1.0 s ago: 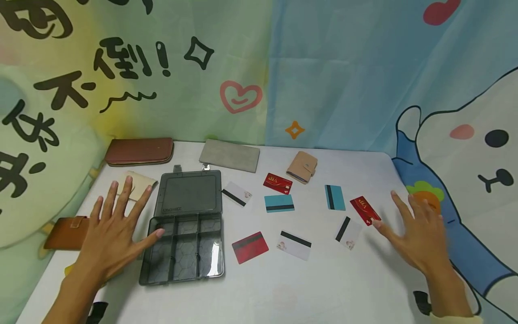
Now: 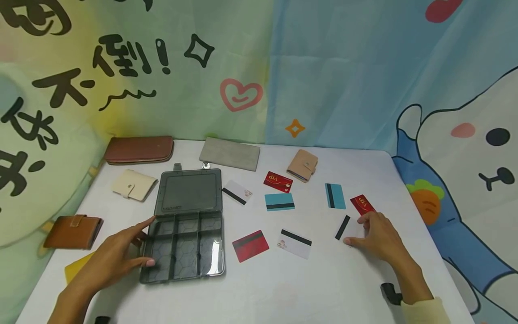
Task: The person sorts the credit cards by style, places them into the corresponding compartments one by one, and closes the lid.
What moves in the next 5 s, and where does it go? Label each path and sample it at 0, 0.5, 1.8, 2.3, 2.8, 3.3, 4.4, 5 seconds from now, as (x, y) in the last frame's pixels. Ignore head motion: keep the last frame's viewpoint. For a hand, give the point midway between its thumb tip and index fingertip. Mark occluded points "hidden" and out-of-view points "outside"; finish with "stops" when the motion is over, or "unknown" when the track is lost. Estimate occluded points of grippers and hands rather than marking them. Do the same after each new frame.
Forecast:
white card with black stripe: (349, 231) (333, 226) (215, 255) (215, 255) (215, 255) (215, 255) hidden hidden
white card with black stripe: (238, 193) (238, 193) (238, 193) (236, 192) (242, 196) (243, 205) (216, 255) (216, 255)
right hand: (354, 229) (341, 216) (235, 208) (239, 186) (248, 187) (251, 190) (260, 207) (332, 190)

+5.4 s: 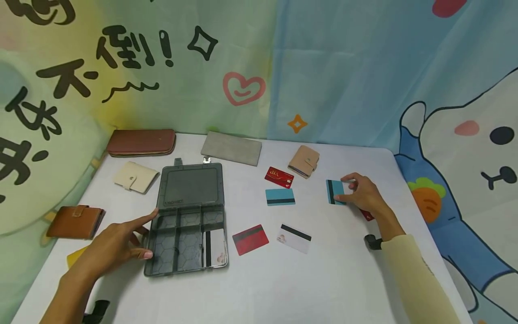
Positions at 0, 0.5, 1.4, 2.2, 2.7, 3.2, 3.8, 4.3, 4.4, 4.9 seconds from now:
blue card with black stripe: (336, 192) (318, 199) (204, 239) (192, 254) stops
red VIP card: (279, 177) (279, 177) (279, 177) (279, 177) (276, 174) (272, 178) (243, 192) (203, 227) (194, 233) (164, 256)
right hand: (342, 188) (326, 188) (218, 220) (254, 189) (279, 172) (276, 169) (250, 178) (215, 208) (207, 213) (180, 230)

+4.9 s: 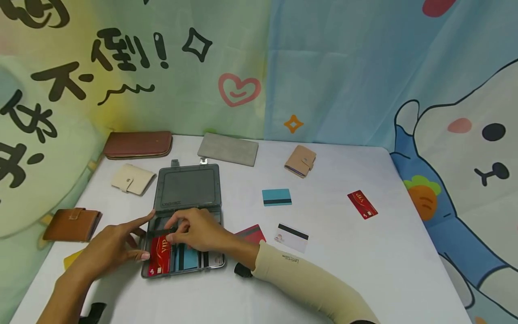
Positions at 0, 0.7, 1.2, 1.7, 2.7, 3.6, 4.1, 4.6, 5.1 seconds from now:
red card with black stripe: (252, 235) (252, 235) (244, 242) (245, 227) (161, 251) (160, 256) stops
right hand: (177, 231) (233, 228) (250, 239) (249, 214) (180, 232) (253, 213) (324, 201) (364, 198) (360, 200)

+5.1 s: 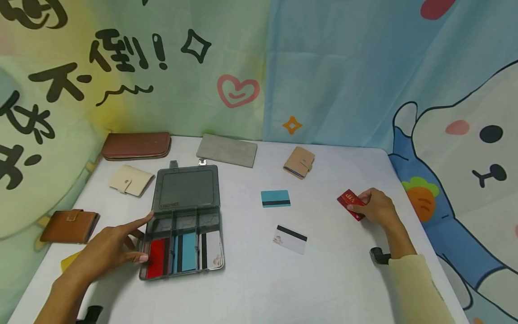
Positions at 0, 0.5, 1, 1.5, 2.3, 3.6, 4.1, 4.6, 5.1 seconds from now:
blue card with black stripe: (275, 199) (275, 199) (275, 199) (275, 199) (275, 199) (251, 210) (200, 240) (185, 252) (185, 252)
red VIP card: (352, 204) (314, 199) (245, 221) (180, 243) (158, 257) stops
right hand: (358, 201) (322, 188) (255, 208) (192, 227) (229, 198) (254, 198) (212, 223) (218, 227) (276, 226)

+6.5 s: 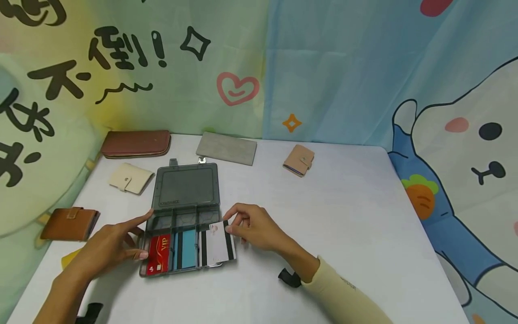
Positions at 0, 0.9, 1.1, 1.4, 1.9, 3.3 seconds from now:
white card with black stripe: (219, 242) (209, 247) (209, 247) (209, 247) hidden hidden
left hand: (162, 233) (160, 231) (159, 232) (159, 231) (147, 223) (178, 245)
right hand: (233, 224) (222, 180) (224, 176) (226, 176) (218, 208) (203, 245)

